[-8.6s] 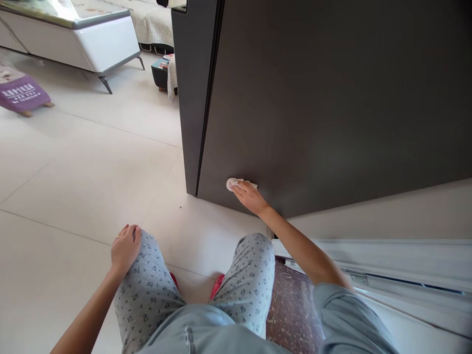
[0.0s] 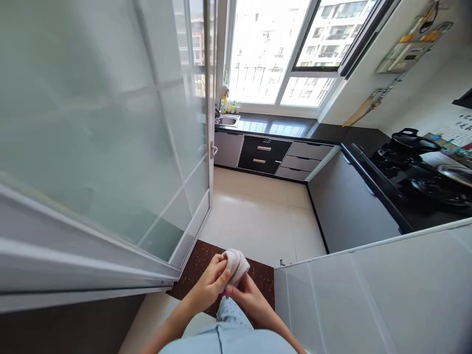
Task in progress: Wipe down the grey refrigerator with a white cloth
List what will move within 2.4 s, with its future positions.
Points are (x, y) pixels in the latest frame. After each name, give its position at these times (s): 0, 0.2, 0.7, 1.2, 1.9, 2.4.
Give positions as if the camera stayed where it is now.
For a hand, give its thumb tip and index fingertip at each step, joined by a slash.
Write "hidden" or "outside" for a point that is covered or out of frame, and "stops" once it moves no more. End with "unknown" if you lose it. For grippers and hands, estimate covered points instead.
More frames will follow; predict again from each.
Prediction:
white cleaning cloth: (235, 265) (256, 225) (293, 174) (271, 144) (230, 114) (229, 111)
left hand: (229, 270)/(238, 270) (238, 219)/(246, 224) (237, 159)/(236, 166) (230, 134)/(230, 136) (216, 110)/(215, 113) (217, 113)/(216, 115)
right hand: (228, 288)/(222, 269) (253, 223)/(251, 225) (303, 166)/(292, 172) (271, 140)/(269, 145) (234, 112)/(233, 111) (232, 107)/(229, 108)

